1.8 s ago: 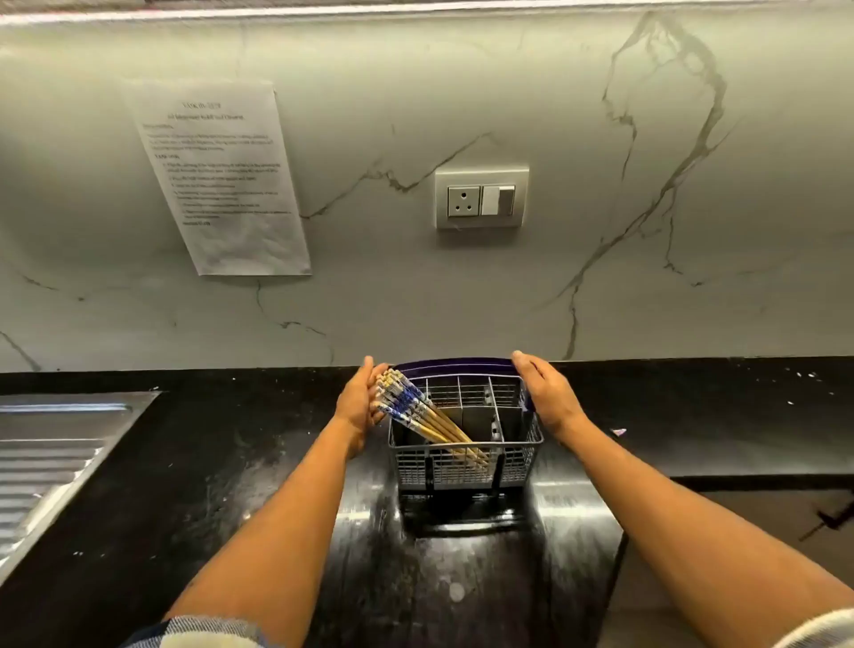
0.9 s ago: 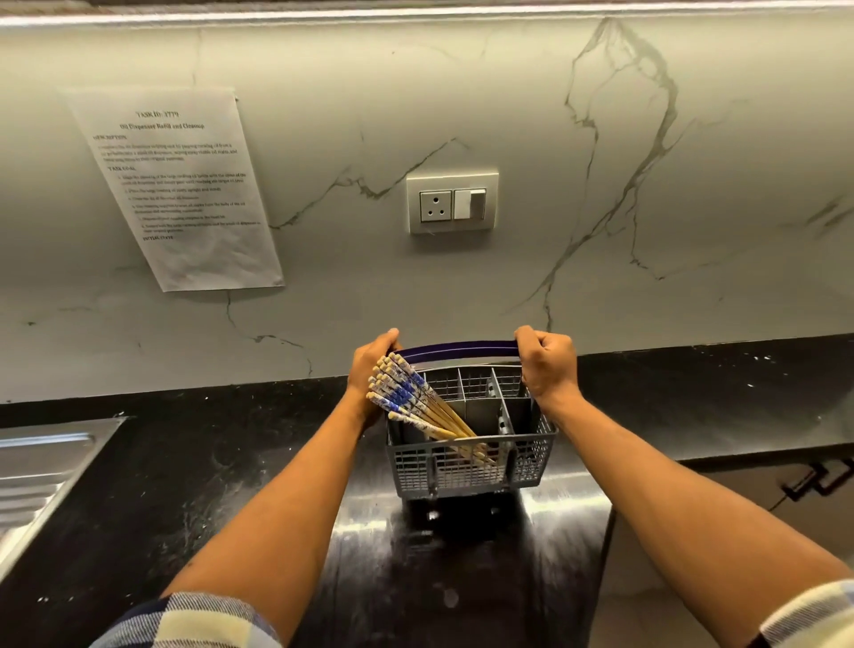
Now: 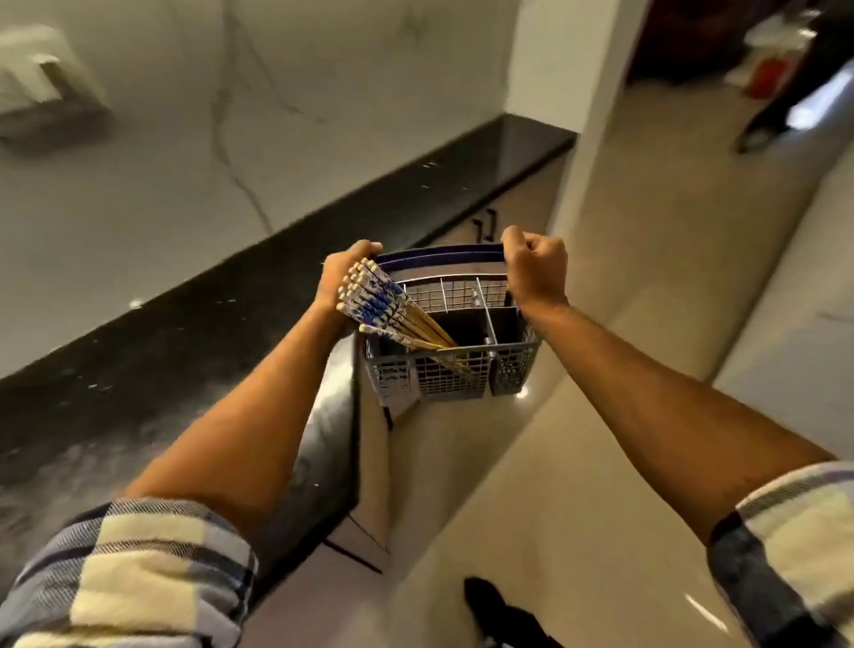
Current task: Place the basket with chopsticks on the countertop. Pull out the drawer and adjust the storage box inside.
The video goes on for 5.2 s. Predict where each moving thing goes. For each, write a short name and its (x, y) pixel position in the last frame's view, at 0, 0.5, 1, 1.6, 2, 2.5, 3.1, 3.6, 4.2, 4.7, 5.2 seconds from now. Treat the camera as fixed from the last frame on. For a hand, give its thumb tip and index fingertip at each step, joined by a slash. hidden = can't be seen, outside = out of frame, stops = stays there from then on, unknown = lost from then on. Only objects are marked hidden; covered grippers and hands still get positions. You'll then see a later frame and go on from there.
grey cutlery basket with purple handle: (447, 331) (791, 571) hidden hidden hidden hidden hidden hidden hidden hidden hidden
left hand: (379, 252)/(384, 264) (818, 443)/(819, 470) unknown
right hand: (507, 231)/(509, 267) outside unknown

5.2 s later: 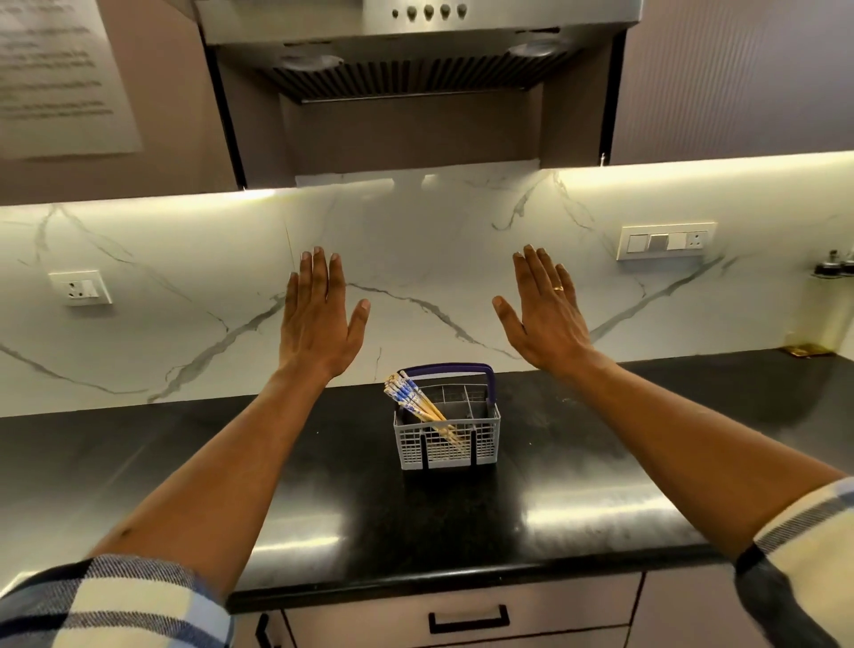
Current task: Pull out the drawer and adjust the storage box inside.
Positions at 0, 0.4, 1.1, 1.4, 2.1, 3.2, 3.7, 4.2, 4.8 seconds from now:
kitchen drawer with black handle: (467, 615) (467, 615) (467, 615) (467, 615) (469, 622) outside outside outside outside
left hand: (361, 302)/(329, 255) (345, 350)/(309, 300) (417, 587)/(391, 535) outside/(432, 611) (468, 625)/(473, 606) unknown
right hand: (499, 300)/(521, 256) (486, 348)/(513, 297) (503, 579)/(514, 524) outside/(510, 593) (486, 635)/(475, 611) outside outside outside outside

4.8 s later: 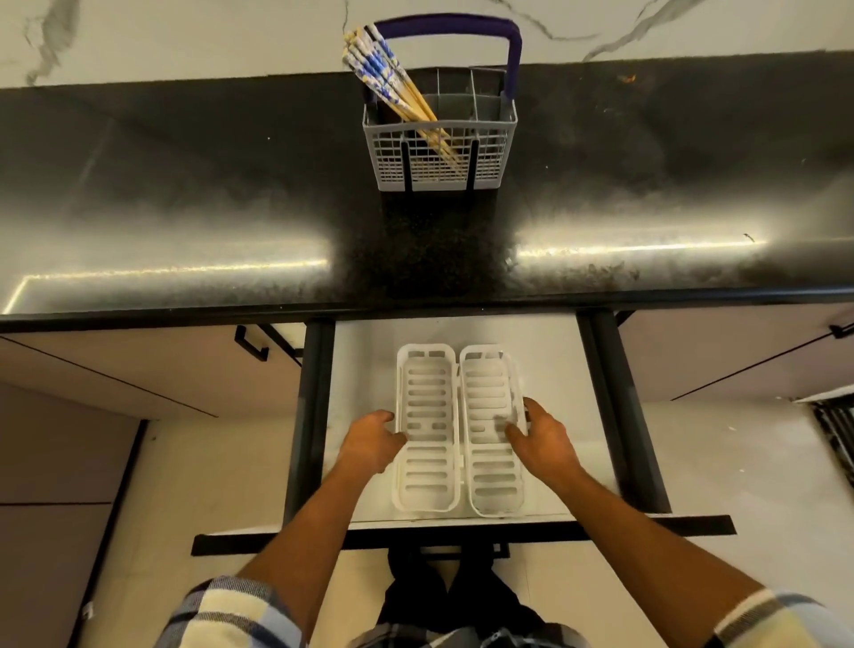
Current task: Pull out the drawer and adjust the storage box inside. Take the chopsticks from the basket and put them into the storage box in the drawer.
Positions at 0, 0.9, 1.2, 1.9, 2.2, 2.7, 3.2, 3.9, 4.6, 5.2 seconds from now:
white slotted hinged storage box: (459, 430) (463, 457) (462, 454) (458, 431) stops
pair of wooden chopsticks with blue-white tops: hidden hidden hidden hidden hidden hidden hidden hidden (383, 81) outside
left hand: (406, 433)/(394, 416) (403, 468)/(400, 451) (403, 464)/(403, 446) (400, 448)/(403, 435) (400, 441)/(405, 429) (391, 408)/(379, 392) (365, 250)/(370, 238) (342, 60)/(334, 32) (360, 57)/(355, 41) outside
right hand: (502, 422)/(513, 406) (522, 441)/(515, 423) (519, 438)/(508, 425) (516, 415)/(506, 397) (515, 414)/(506, 397) (513, 408)/(524, 391) (473, 254)/(466, 239) (380, 78)/(386, 77) (372, 67)/(372, 77) outside

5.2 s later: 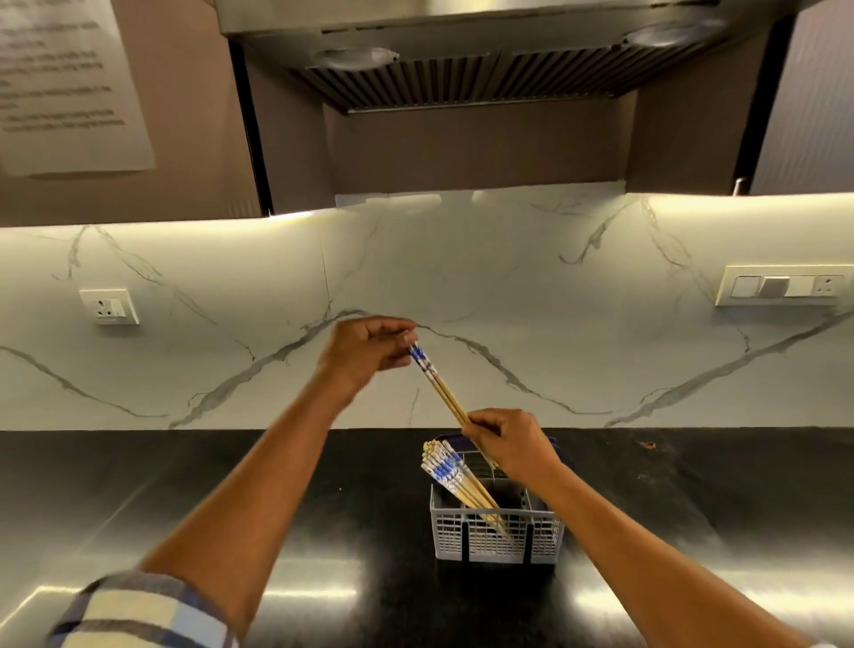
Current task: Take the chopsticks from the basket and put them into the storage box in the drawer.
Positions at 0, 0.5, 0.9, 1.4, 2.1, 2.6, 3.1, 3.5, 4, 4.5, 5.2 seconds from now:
pair of wooden chopsticks with blue-white tops: (450, 398) (455, 396) (514, 562) outside outside outside outside outside outside outside outside
left hand: (410, 341)/(415, 329) (425, 302)/(430, 293) (498, 442)/(504, 431) outside outside outside outside outside outside outside (490, 607)/(496, 594)
right hand: (467, 431)/(462, 430) (476, 461)/(465, 456) (518, 562)/(505, 558) outside outside outside outside outside outside outside outside

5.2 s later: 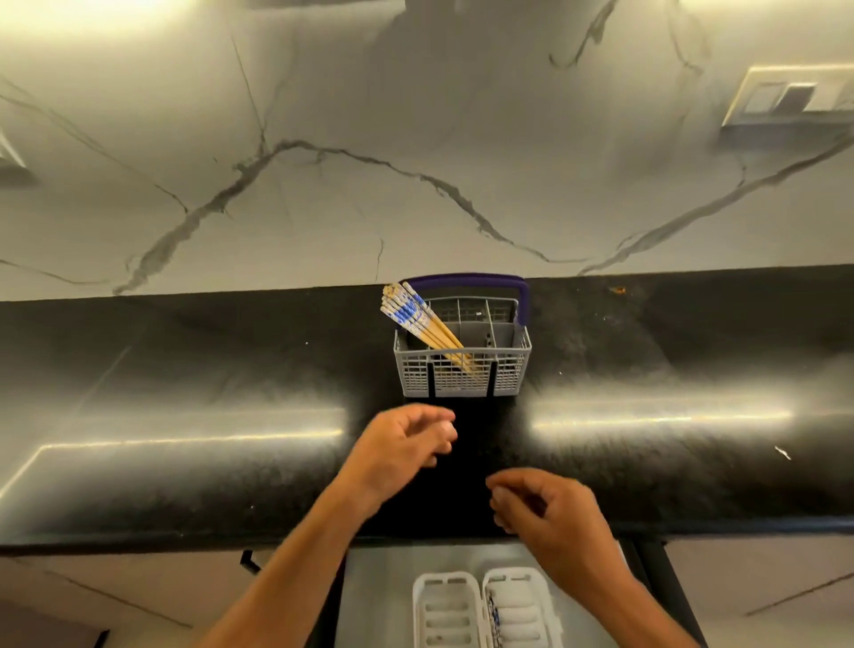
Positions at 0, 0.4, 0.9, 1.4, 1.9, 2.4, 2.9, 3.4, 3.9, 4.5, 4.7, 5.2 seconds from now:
pair of wooden chopsticks with blue-white tops: hidden hidden hidden (432, 314) (437, 271) (472, 262) (480, 267) (463, 297) (478, 340) (546, 433) (585, 573) outside
left hand: (447, 428)/(455, 417) (380, 322)/(387, 316) (377, 332)/(378, 325) (369, 339)/(373, 332) (420, 247)/(420, 224) (479, 174)/(489, 152) (443, 152)/(452, 142) (447, 178)/(456, 162) (473, 228)/(485, 215) (512, 323)/(519, 312) (520, 423)/(526, 410) (524, 554)/(530, 540)
right hand: (495, 497)/(484, 488) (436, 334)/(426, 326) (418, 318)/(423, 307) (420, 312)/(423, 313) (424, 248)/(429, 251) (466, 222)/(458, 220) (484, 261)/(467, 274) (473, 324)/(456, 327) (487, 361)/(469, 362) (527, 456)/(513, 457) (537, 528)/(524, 525) (532, 642)/(520, 641)

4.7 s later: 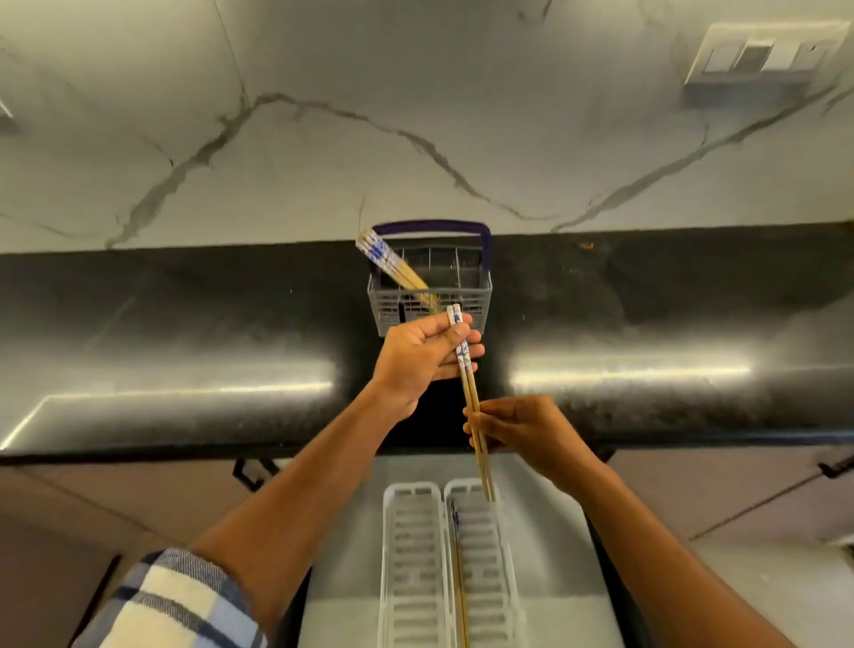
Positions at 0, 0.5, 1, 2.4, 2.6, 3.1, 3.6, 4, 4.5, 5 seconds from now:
pair of wooden chopsticks with blue-white tops: (472, 404) (450, 475) (421, 475) (428, 473) (429, 474) (431, 473) (422, 456) (422, 456) hidden hidden
left hand: (462, 335)/(469, 326) (471, 453)/(477, 443) (444, 491)/(442, 487) (442, 513)/(434, 513) (439, 514)/(432, 513) (440, 512)/(434, 511) (435, 506)/(432, 506) (423, 408)/(424, 419) (363, 235)/(359, 235) (370, 229)/(361, 238)
right hand: (475, 422)/(466, 422) (474, 520)/(462, 517) (476, 570)/(470, 585) (481, 568)/(474, 572) (483, 571)/(475, 572) (474, 570)/(469, 571) (473, 563)/(471, 566) (447, 441)/(450, 447) (416, 295)/(416, 302) (449, 308)/(448, 311)

